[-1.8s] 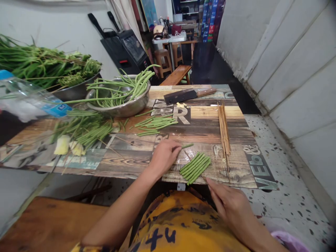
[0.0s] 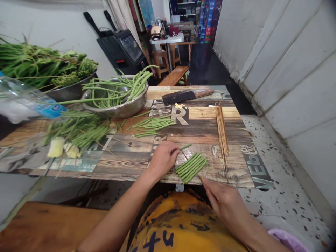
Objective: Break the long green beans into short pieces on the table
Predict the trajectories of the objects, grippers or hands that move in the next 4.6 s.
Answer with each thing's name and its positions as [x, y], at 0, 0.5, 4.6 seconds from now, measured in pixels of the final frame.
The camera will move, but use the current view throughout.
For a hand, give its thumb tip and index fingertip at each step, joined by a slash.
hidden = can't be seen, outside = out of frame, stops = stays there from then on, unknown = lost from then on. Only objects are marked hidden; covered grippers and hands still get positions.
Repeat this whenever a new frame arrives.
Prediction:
skewer of green bean pieces: [191, 167] [190, 165] [124, 139]
left hand: [178, 150]/[181, 152] [177, 150]/[180, 152] [146, 191]/[142, 199]
right hand: [208, 187]/[200, 179] [207, 184]/[198, 176] [161, 151]/[164, 146]

